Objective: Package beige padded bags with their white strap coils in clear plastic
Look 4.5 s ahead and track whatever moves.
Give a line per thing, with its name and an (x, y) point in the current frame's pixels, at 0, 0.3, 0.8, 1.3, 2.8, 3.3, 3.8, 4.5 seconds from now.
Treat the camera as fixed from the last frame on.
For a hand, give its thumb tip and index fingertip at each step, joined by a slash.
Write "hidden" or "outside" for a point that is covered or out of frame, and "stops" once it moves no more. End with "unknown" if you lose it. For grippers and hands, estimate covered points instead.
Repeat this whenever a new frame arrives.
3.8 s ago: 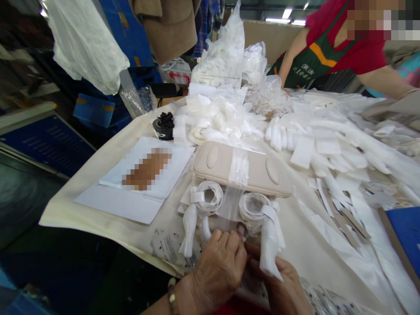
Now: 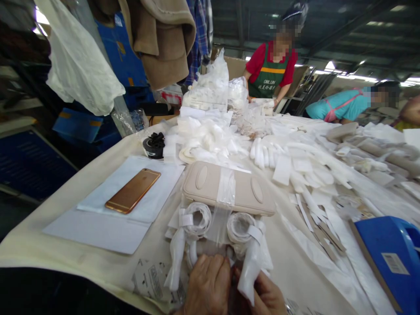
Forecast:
beige padded bag with white strap coils and clear plastic wrap: (225, 206) (224, 205) (224, 205) (224, 206) hidden (229, 208) (233, 212) (225, 212)
left hand: (227, 272)/(231, 265) (226, 272)/(231, 268) (225, 275)/(231, 260) (220, 276)/(230, 268) unknown

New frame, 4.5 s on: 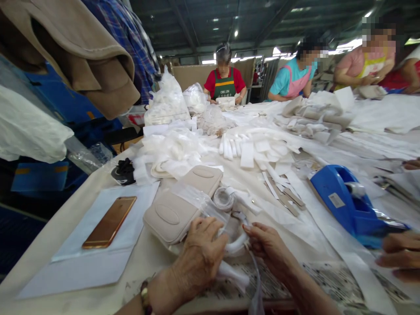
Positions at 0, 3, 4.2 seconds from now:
small brown cardboard strip: hidden (297, 203) (264, 259)
right hand: (244, 223)/(251, 234) (293, 208)/(300, 210) (271, 271)/(262, 278)

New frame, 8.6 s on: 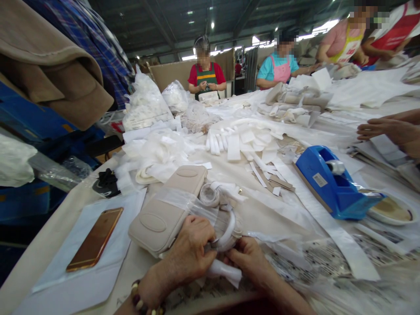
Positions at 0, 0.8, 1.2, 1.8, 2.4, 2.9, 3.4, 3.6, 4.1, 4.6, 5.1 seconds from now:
left hand: (206, 250)/(212, 248) (213, 243)/(216, 253) (213, 242)/(218, 250) (212, 247)/(221, 252) (216, 243)/(213, 255) (216, 246)/(213, 250) (217, 242)/(216, 249) (217, 241)/(217, 248) (218, 242)/(218, 253) (218, 241)/(220, 247) (217, 243)/(222, 245)
right hand: (226, 254)/(223, 257) (220, 256)/(218, 256) (218, 252)/(217, 250) (221, 249)/(221, 254) (223, 251)/(224, 257) (223, 254)/(221, 257) (220, 257)/(223, 258) (218, 255)/(223, 257) (220, 258)/(227, 256) (230, 257)/(227, 257) (229, 254)/(227, 257)

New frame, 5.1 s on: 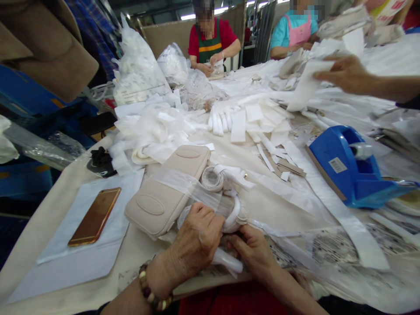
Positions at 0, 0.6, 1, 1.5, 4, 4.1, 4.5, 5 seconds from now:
beige padded bag with white strap coils and clear plastic wrap: (180, 193) (181, 193) (181, 192) (180, 192) hidden (169, 196) (178, 196) (179, 194)
piece of clear adhesive tape: hidden hidden hidden hidden (403, 194) (406, 210) (234, 248) (222, 234)
right hand: (231, 238)/(229, 241) (231, 233)/(227, 240) (228, 234)/(226, 243) (222, 232)/(225, 246) (415, 202)/(402, 206) (409, 213)/(403, 215) (245, 253)/(240, 258) (221, 238)/(217, 242)

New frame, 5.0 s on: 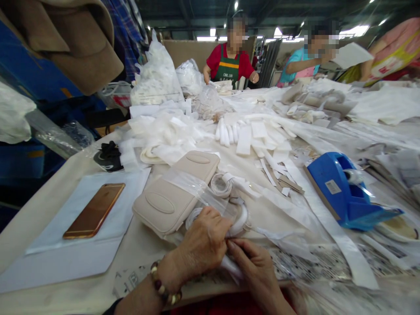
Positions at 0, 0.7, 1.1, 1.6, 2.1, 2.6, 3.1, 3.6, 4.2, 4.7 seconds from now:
left hand: (220, 237)/(228, 237) (219, 236)/(227, 235) (219, 235)/(227, 234) (219, 236)/(227, 235) (218, 238)/(226, 236) (219, 237)/(228, 237) (219, 237)/(226, 238) (217, 236)/(230, 229) (216, 236)/(234, 225) (214, 241)/(234, 222)
right hand: (227, 243)/(221, 247) (228, 240)/(223, 247) (229, 239)/(224, 249) (228, 244)/(226, 249) (233, 241)/(235, 242) (234, 237)/(235, 240) (227, 244)/(227, 243) (225, 240)/(225, 239) (223, 234)/(224, 235) (221, 228)/(221, 231)

